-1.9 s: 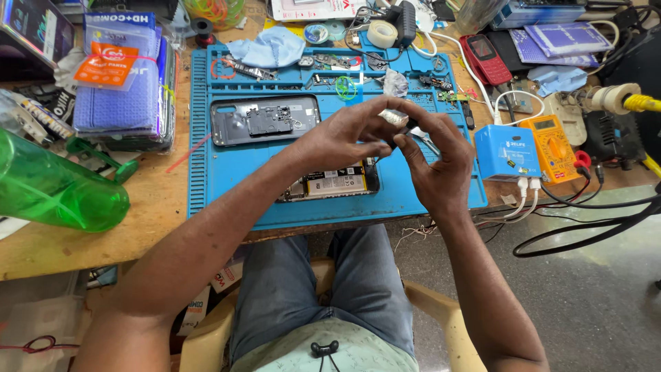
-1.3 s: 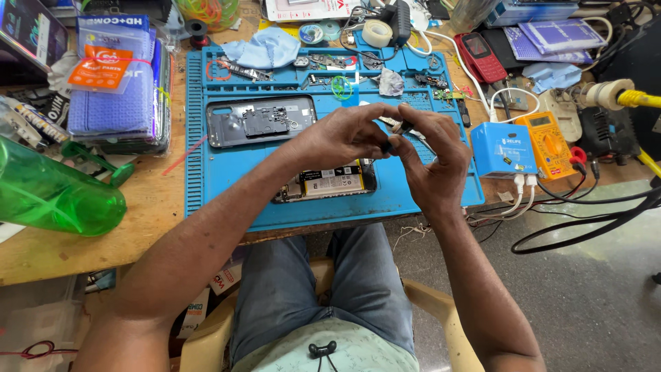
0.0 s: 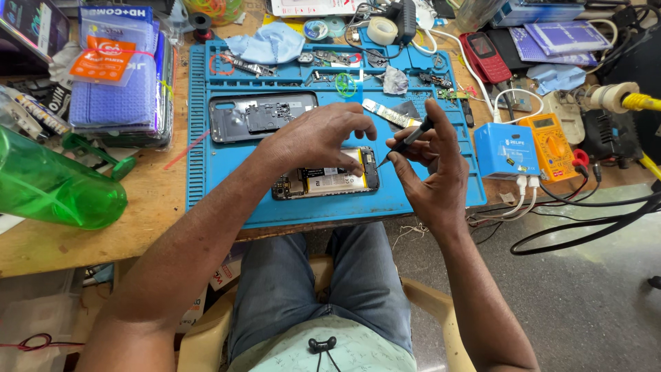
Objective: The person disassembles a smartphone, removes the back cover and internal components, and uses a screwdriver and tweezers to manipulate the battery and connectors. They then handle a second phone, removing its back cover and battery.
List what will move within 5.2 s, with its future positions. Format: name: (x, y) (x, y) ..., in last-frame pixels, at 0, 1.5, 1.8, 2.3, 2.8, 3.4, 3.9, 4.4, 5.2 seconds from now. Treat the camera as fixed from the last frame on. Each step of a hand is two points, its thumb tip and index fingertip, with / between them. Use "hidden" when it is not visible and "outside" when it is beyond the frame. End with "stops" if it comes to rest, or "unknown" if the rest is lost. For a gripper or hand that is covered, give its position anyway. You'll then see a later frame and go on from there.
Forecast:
black and silver precision screwdriver: (409, 138) (401, 144) (403, 144) (402, 141) (403, 143) (403, 143) (416, 132) (397, 147) (393, 139)
left hand: (359, 178)/(371, 142) (396, 169)/(406, 112) (388, 166)/(404, 113) (397, 167)/(412, 115) (371, 110)/(378, 70) (373, 112)/(376, 101) (372, 166)/(377, 154) (347, 174)/(358, 139) (391, 169)/(412, 110)
right hand: (393, 156)/(431, 102) (400, 143)/(410, 111) (399, 146)/(414, 114) (397, 142)/(407, 115) (399, 154)/(409, 123) (394, 157)/(412, 111) (404, 147)/(450, 97) (383, 159)/(408, 117) (385, 147)/(391, 112)

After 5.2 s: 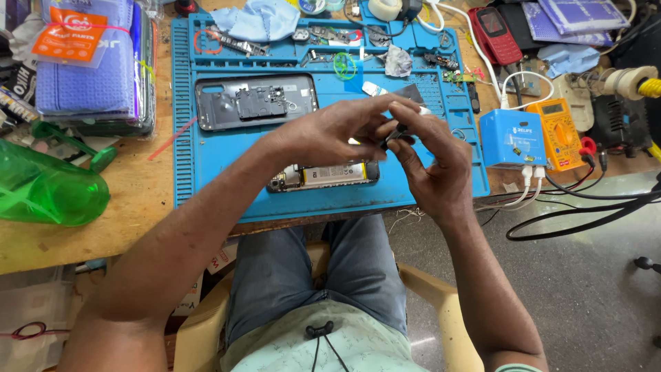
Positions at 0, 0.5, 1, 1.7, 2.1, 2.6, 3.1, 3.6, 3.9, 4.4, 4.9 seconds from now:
black and silver precision screwdriver: (396, 134) (395, 129) (398, 136) (398, 138) (419, 126) (445, 120) (410, 148) (398, 154) (392, 150) (400, 145) (401, 147)
left hand: (391, 166)/(416, 101) (386, 161)/(403, 98) (381, 158)/(403, 105) (374, 148)/(399, 112) (366, 138)/(376, 127) (272, 83)/(280, 80) (346, 173)/(366, 124) (345, 178)/(364, 129) (354, 171)/(384, 127) (390, 168)/(420, 109) (386, 171)/(417, 109)
right hand: (386, 141)/(394, 104) (392, 141)/(405, 101) (386, 145)/(400, 113) (385, 149)/(406, 98) (402, 138)/(459, 85) (423, 134)/(500, 94) (392, 163)/(429, 116) (375, 166)/(405, 129) (379, 173)/(402, 122) (392, 154)/(407, 116) (397, 154)/(412, 120)

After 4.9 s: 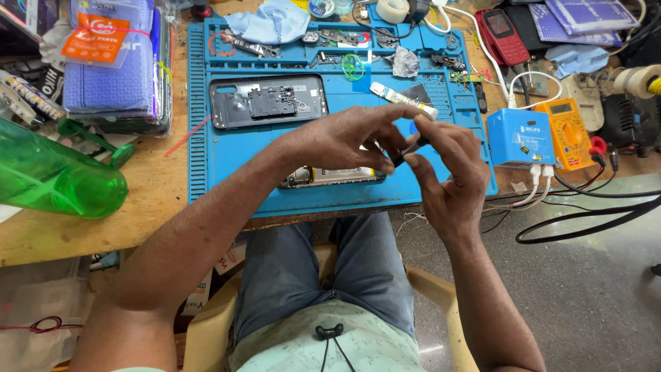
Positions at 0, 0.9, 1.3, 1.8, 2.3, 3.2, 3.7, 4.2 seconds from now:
black and silver precision screwdriver: (410, 150) (414, 153) (415, 151) (447, 138) (426, 140) (422, 141) (421, 141) (440, 136)
left hand: (395, 174)/(426, 113) (395, 180)/(422, 127) (386, 148)/(394, 130) (373, 153)/(369, 149) (312, 106)/(315, 97) (371, 156)/(375, 147) (369, 152)/(376, 142) (376, 160)/(380, 151)
right hand: (406, 157)/(421, 124) (405, 158)/(423, 122) (399, 170)/(432, 120) (423, 148)/(494, 111) (410, 152)/(452, 110) (409, 153)/(450, 110) (406, 154)/(440, 114) (419, 151)/(485, 109)

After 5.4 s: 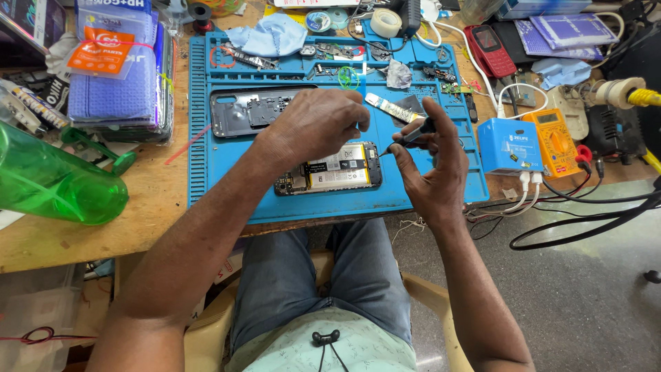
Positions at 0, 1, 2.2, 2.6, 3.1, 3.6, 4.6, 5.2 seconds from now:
black and silver precision screwdriver: (410, 135) (406, 126) (396, 129) (390, 125) (412, 115) (419, 125) hidden (405, 161)
left hand: (359, 134)/(359, 131) (317, 123)/(318, 109) (335, 139)/(340, 120) (341, 138)/(346, 123) (353, 141)/(358, 133) (321, 131)/(317, 111) (338, 202)/(335, 139) (338, 203)/(335, 139)
right hand: (395, 148)/(429, 99) (388, 141)/(429, 91) (376, 140)/(412, 93) (382, 140)/(400, 86) (393, 130)/(460, 75) (410, 131)/(438, 78) (376, 143)/(348, 101) (376, 136)/(341, 107)

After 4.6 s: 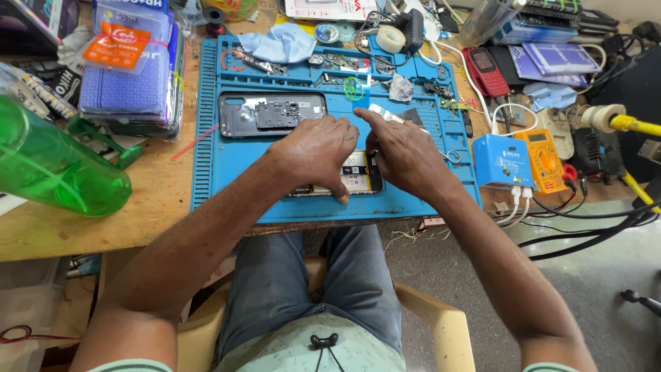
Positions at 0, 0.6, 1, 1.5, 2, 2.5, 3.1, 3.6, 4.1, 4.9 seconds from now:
black and silver precision screwdriver: hidden (407, 169) (407, 169) (407, 169) (407, 169) (407, 169) (407, 169) (402, 156) (429, 151) (445, 155)
small black phone speaker module: (375, 174) (378, 173) (412, 160) stops
left hand: (342, 206)/(341, 146) (341, 207)/(340, 146) (341, 208)/(341, 145) (357, 164)/(370, 153) (367, 162)/(369, 161) (372, 160)/(367, 162) (353, 158)/(378, 159) (345, 161)/(357, 150) (361, 165)/(363, 153) (372, 158)/(368, 154)
right hand: (380, 151)/(356, 110) (380, 144)/(348, 115) (430, 149)/(432, 110) (438, 163)/(443, 148) (450, 171)/(465, 155) (448, 171)/(465, 153) (441, 169)/(454, 151) (411, 166)/(415, 151) (431, 169)/(439, 143) (424, 174)/(437, 151)

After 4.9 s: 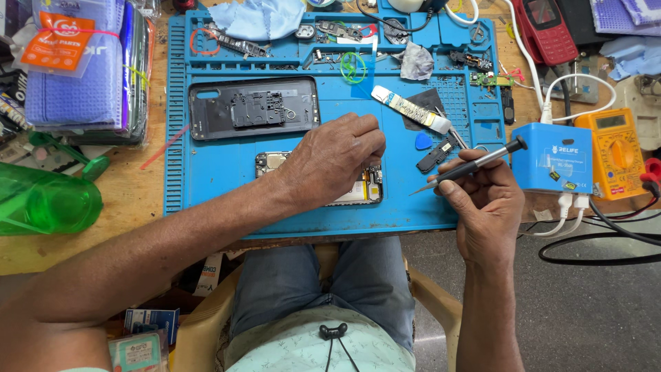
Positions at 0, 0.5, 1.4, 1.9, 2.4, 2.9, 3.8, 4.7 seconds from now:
black and silver precision screwdriver: (473, 165) (442, 167) (436, 165) (438, 164) (437, 167) (438, 165) stops
left hand: (377, 161)/(372, 157) (378, 160)/(372, 157) (378, 161)/(371, 156) (378, 161)/(371, 158) (380, 164)/(376, 162) (380, 157)/(382, 143) (378, 129)/(372, 140) (355, 183)/(355, 150)
right hand: (443, 184)/(464, 156) (414, 173)/(433, 158) (410, 171)/(425, 159) (413, 170)/(429, 158) (409, 173)/(424, 160) (410, 172)/(424, 158) (408, 172)/(422, 158) (437, 159)/(439, 143)

